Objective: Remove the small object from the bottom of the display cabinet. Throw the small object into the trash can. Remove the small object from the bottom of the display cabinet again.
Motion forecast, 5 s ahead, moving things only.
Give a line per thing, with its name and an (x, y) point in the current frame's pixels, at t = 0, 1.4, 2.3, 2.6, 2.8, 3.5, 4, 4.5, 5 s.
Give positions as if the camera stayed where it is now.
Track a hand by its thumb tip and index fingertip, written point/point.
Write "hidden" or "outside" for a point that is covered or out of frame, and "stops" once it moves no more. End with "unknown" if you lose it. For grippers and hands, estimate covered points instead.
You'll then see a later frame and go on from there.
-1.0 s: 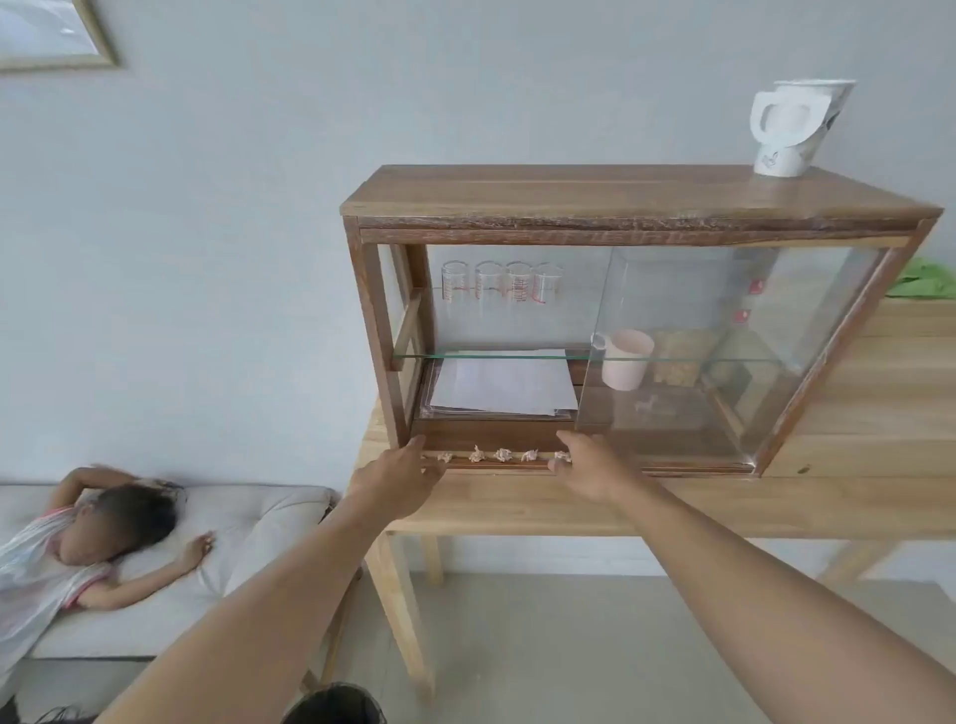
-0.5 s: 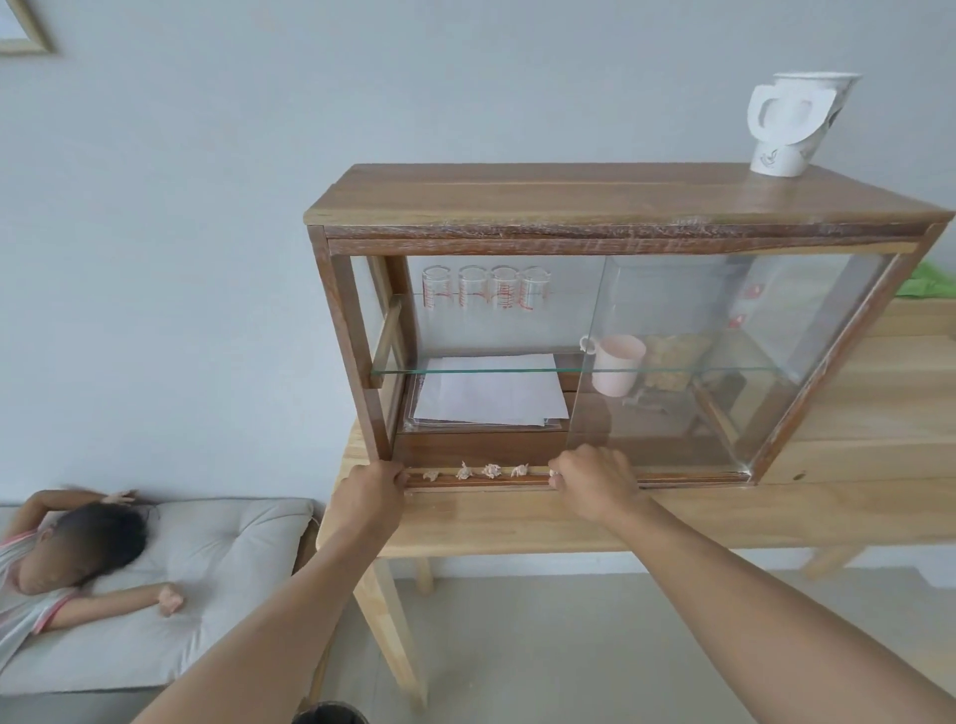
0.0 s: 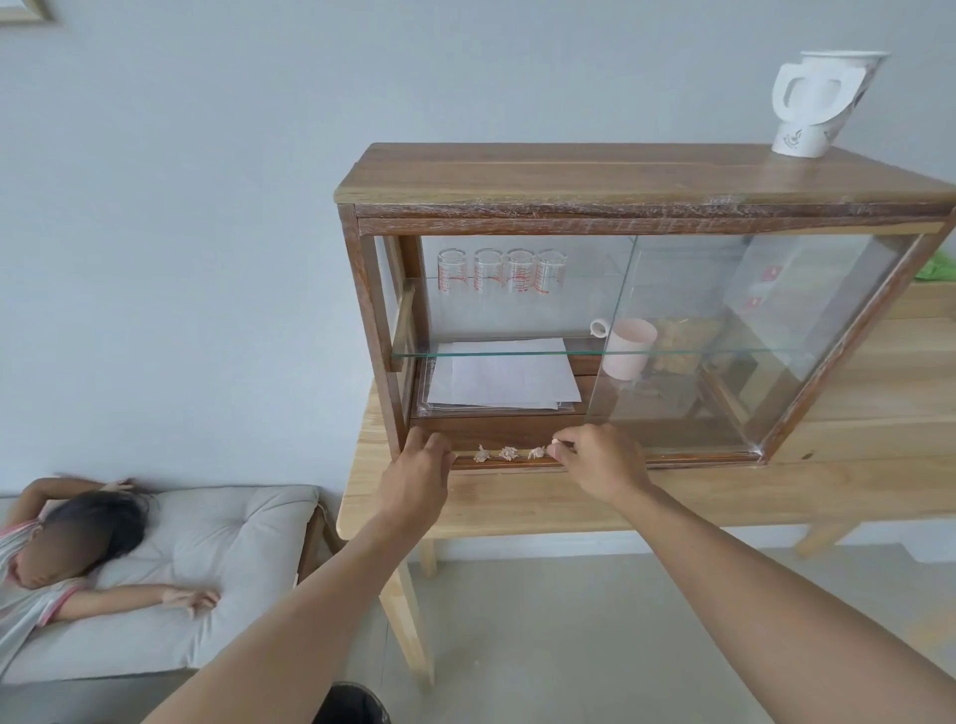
small crumpled paper scrap: (451, 455) (454, 456) outside outside outside hidden hidden hidden hidden
small crumpled paper scrap: (556, 446) (534, 491) (379, 702) outside outside hidden hidden hidden hidden
small crumpled paper scrap: (481, 454) (481, 454) (481, 454) (481, 454) (481, 454) (481, 454) (481, 454) (484, 453) (511, 448)
left hand: (445, 451)/(442, 454) (449, 457)/(453, 449) outside outside outside (363, 630)/(334, 592) (451, 488)/(443, 470) (483, 451)/(484, 445) (519, 444)/(518, 445)
right hand: (553, 443)/(559, 452) (526, 496)/(528, 497) (378, 713)/(378, 705) outside outside (402, 612)/(412, 593) (536, 488)/(530, 493) (536, 457)/(537, 434) (550, 454)/(550, 461)

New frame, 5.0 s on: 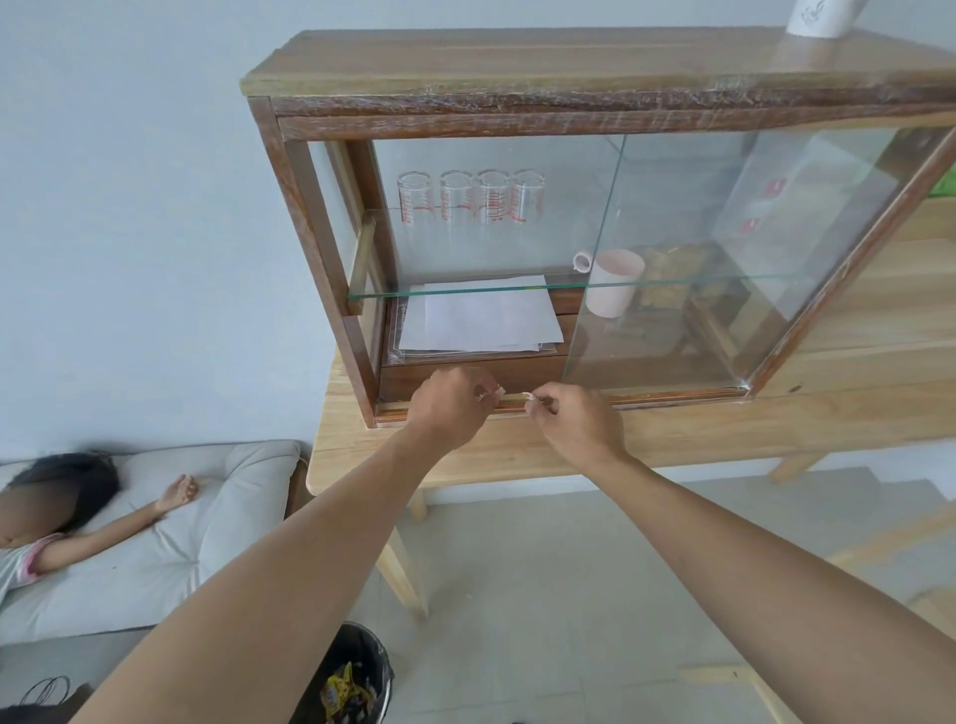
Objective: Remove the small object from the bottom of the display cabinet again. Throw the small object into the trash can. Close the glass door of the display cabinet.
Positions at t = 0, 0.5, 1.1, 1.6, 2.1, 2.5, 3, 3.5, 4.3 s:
small crumpled paper scrap: (490, 394) (500, 402) (382, 641) (292, 700) hidden hidden hidden hidden hidden
small crumpled paper scrap: (527, 396) (547, 426) (421, 609) (330, 674) hidden hidden hidden hidden hidden
sliding glass cabinet door: (705, 269) (705, 269) (705, 269) (705, 269) (705, 269) (705, 269) (701, 268) (660, 272) (502, 286)
left hand: (498, 389)/(497, 391) (484, 404)/(493, 408) (384, 641)/(382, 649) (290, 713)/(295, 704) (302, 677)/(290, 649) (290, 510)/(270, 465) (392, 385)/(337, 326) (396, 388)/(348, 322) (391, 398)/(354, 323)
right hand: (531, 399)/(531, 406) (543, 431)/(550, 446) (420, 617)/(419, 616) (329, 687)/(332, 667) (335, 654)/(346, 622) (374, 504)/(387, 522) (666, 351)/(685, 260) (620, 336)/(632, 241) (440, 342)/(411, 242)

